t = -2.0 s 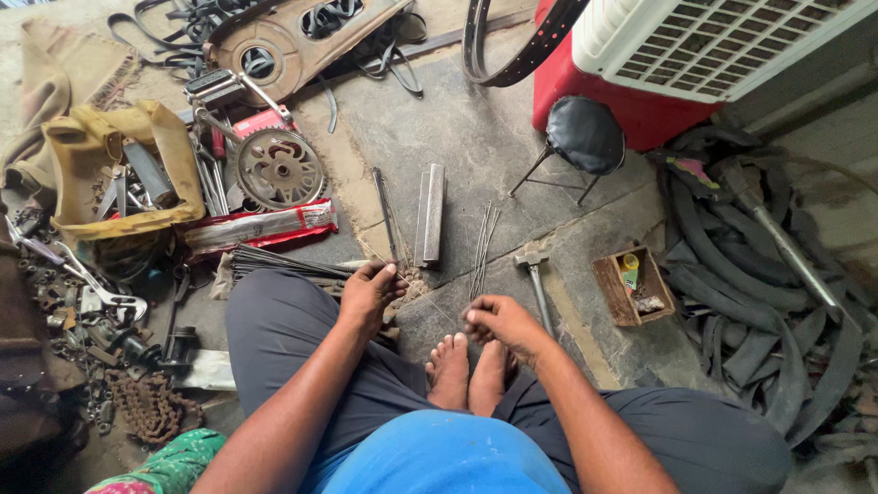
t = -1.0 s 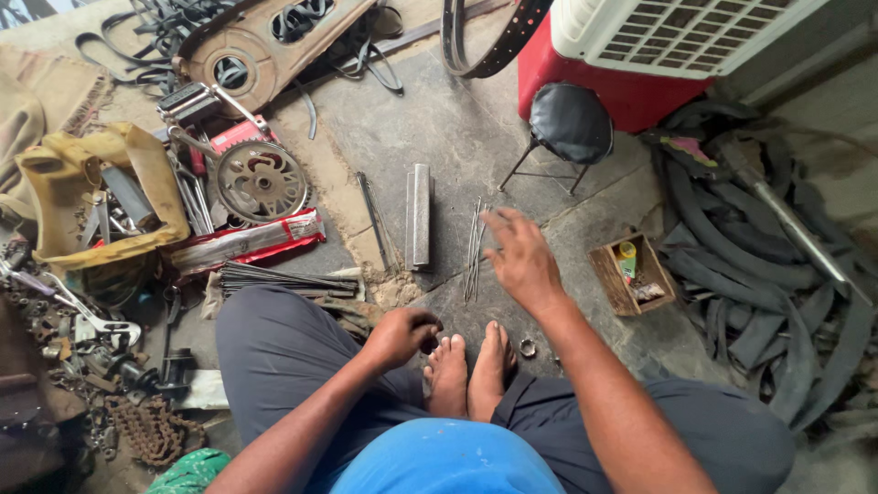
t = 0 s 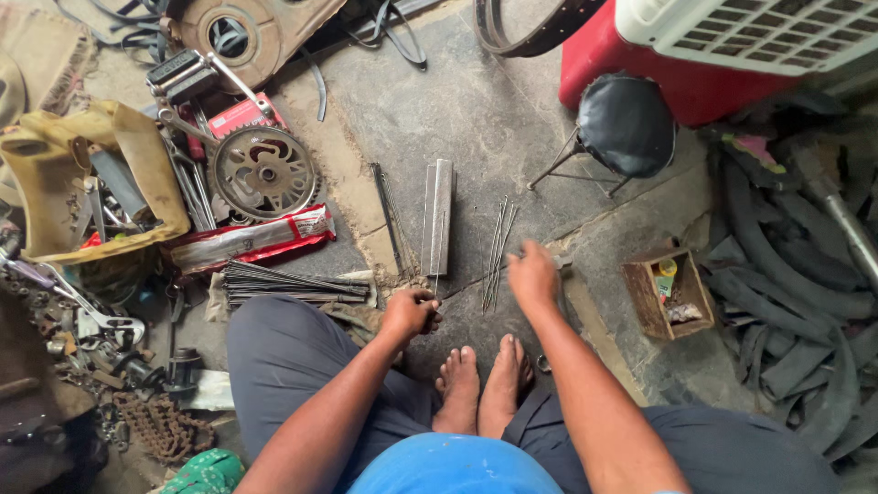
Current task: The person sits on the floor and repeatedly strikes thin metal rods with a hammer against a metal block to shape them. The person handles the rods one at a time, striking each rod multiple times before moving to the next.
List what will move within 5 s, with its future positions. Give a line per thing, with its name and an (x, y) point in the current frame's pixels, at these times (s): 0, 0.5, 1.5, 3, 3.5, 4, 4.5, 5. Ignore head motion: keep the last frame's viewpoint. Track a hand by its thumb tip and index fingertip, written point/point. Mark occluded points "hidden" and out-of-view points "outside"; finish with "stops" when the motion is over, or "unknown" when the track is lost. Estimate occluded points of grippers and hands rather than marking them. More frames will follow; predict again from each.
metal hammer: (560, 299) (555, 280) (468, 249) (468, 251) (502, 273) (480, 260) (469, 243) (468, 240)
right hand: (508, 253)/(524, 244) (544, 275)/(562, 268) (467, 250)/(479, 237) (467, 251)/(477, 240) (496, 272)/(507, 270) (475, 266)/(485, 259) (467, 249)/(476, 235) (468, 241)/(477, 226)

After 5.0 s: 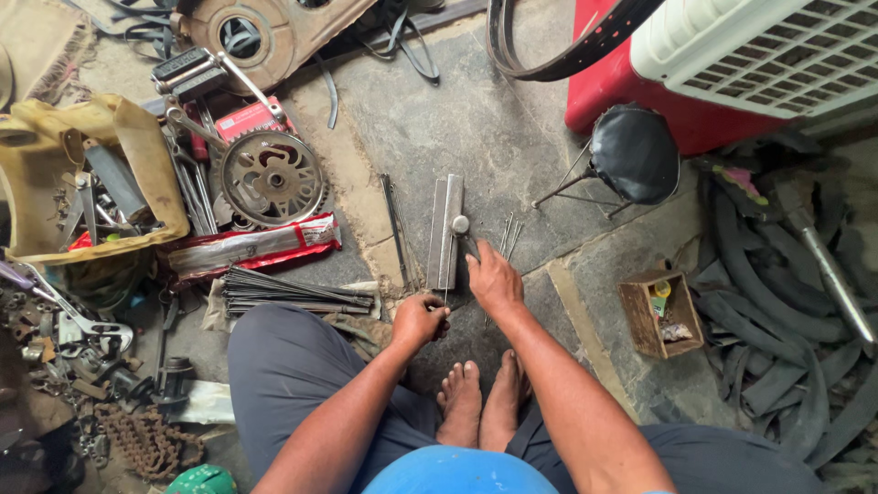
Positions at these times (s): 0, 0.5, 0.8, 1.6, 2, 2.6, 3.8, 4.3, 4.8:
metal hammer: (476, 255) (482, 264) (478, 276) (476, 253) (473, 250) (571, 314) (570, 318) (568, 320) (534, 280)
right hand: (471, 255)/(480, 241) (474, 267)/(482, 256) (471, 280)/(480, 262) (470, 256)/(478, 245) (470, 252)/(478, 237) (554, 297)/(557, 297) (478, 263)/(465, 245) (553, 316)/(574, 306) (521, 277)/(535, 276)

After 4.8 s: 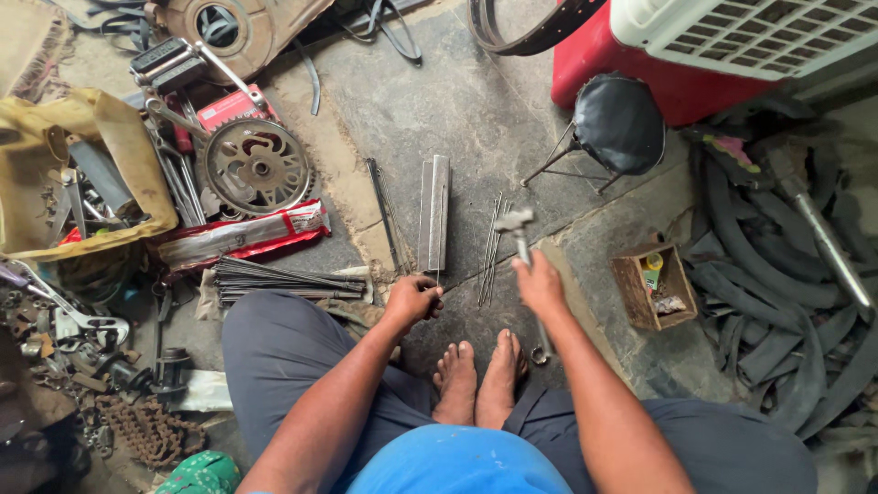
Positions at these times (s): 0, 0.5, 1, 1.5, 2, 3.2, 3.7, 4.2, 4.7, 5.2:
metal hammer: (525, 258) (465, 268) (469, 243) (472, 215) (466, 245) (471, 252) (546, 271) (564, 291) stops
thin metal spoke: (442, 232) (441, 232) (440, 233) (440, 233) (440, 234) (441, 231) (406, 233) (391, 221) (401, 218) (401, 218)
left hand: (442, 287)/(443, 289) (443, 289)/(444, 292) (443, 289)/(443, 293) (441, 292)/(441, 296) (441, 292)/(440, 297) (441, 288)/(442, 289) (415, 273)/(410, 277) (404, 273)/(394, 262) (424, 284)/(425, 287) (446, 309)/(444, 308)
right hand: (513, 257)/(528, 256) (465, 277)/(474, 267) (467, 250)/(478, 244) (469, 230)/(480, 224) (465, 253)/(475, 241) (467, 262)/(476, 252) (529, 268)/(542, 263) (547, 276)/(559, 270) (470, 267)/(480, 266) (463, 273)/(476, 269)

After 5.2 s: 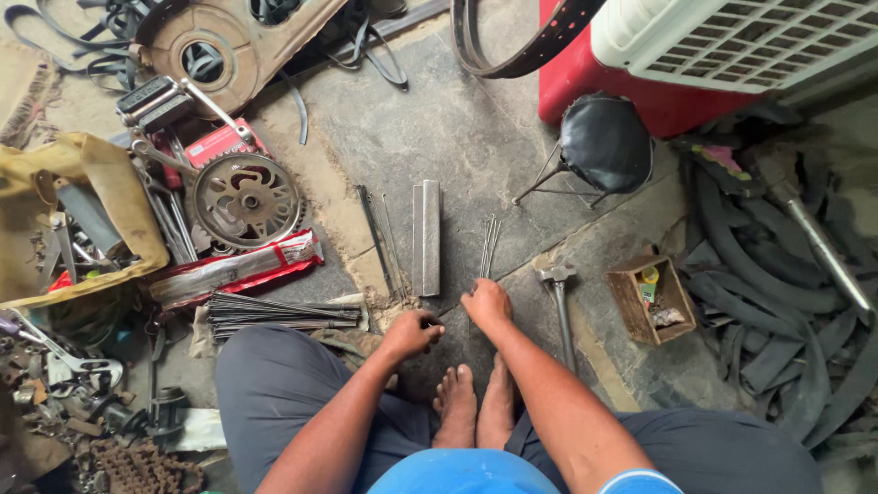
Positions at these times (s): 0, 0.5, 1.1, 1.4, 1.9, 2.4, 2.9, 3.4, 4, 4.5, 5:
metal hammer: (562, 313) (562, 313) (560, 308) (563, 312) (496, 268) (464, 275) (458, 274) (462, 253) (462, 258) (459, 281) (455, 249)
thin metal spoke: hidden (452, 265) (433, 255) stops
left hand: (444, 329)/(442, 328) (448, 324)/(449, 320) (436, 306)/(441, 310) (437, 303)/(443, 309) (439, 301)/(445, 306) (440, 304)/(446, 309) (440, 303)/(446, 306) (442, 306)/(449, 314) stops
right hand: (460, 292)/(473, 288) (445, 287)/(449, 289) (539, 293)/(571, 287) (548, 307)/(567, 293) (488, 273)/(500, 274) (462, 284)/(472, 273) (457, 279)/(466, 265) (460, 260)/(471, 251) (460, 267)/(471, 260) (460, 288)/(470, 279) (454, 255)/(466, 248)

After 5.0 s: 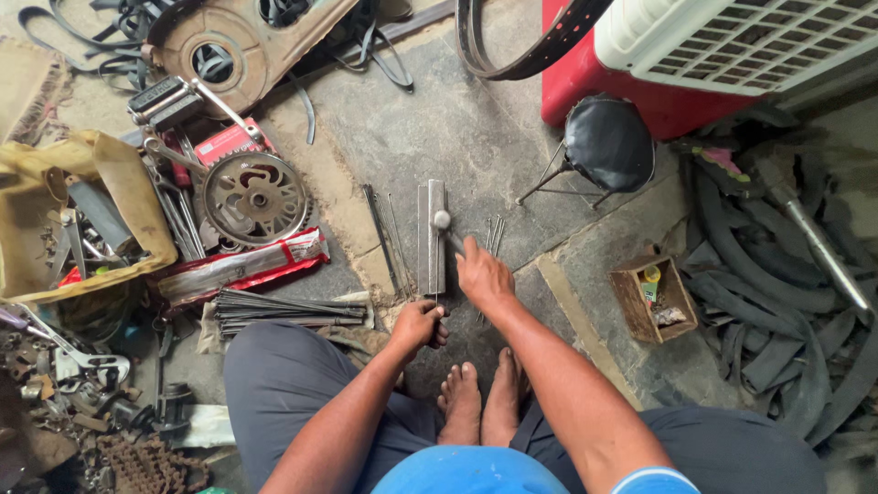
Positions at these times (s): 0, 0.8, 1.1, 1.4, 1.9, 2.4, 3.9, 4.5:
metal hammer: (460, 248) (466, 303) (467, 285) (537, 285) (571, 303) (571, 303) (463, 260) (467, 285)
thin metal spoke: (438, 257) (439, 255) (438, 254) (438, 257) (446, 274) (447, 265) (437, 256) (439, 255)
right hand: (457, 254)/(470, 248) (465, 307)/(474, 296) (465, 286)/(475, 279) (522, 282)/(535, 278) (445, 289)/(439, 286) (454, 278)/(437, 266) (463, 269)/(471, 246) (468, 297)/(474, 273)

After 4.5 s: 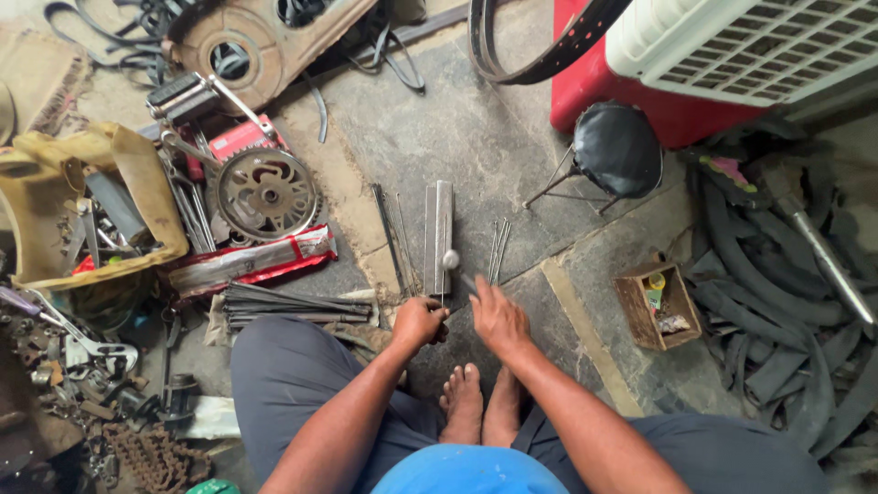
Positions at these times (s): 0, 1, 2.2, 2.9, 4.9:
metal hammer: (472, 287) (490, 271) (571, 313) (571, 313) hidden
left hand: (447, 309)/(448, 314) (444, 310)/(445, 310) (393, 255)/(390, 230) (447, 321)/(448, 321) unknown
right hand: (473, 298)/(479, 276) (486, 282)/(496, 272) (490, 273)/(498, 277) (445, 276)/(446, 283) unknown

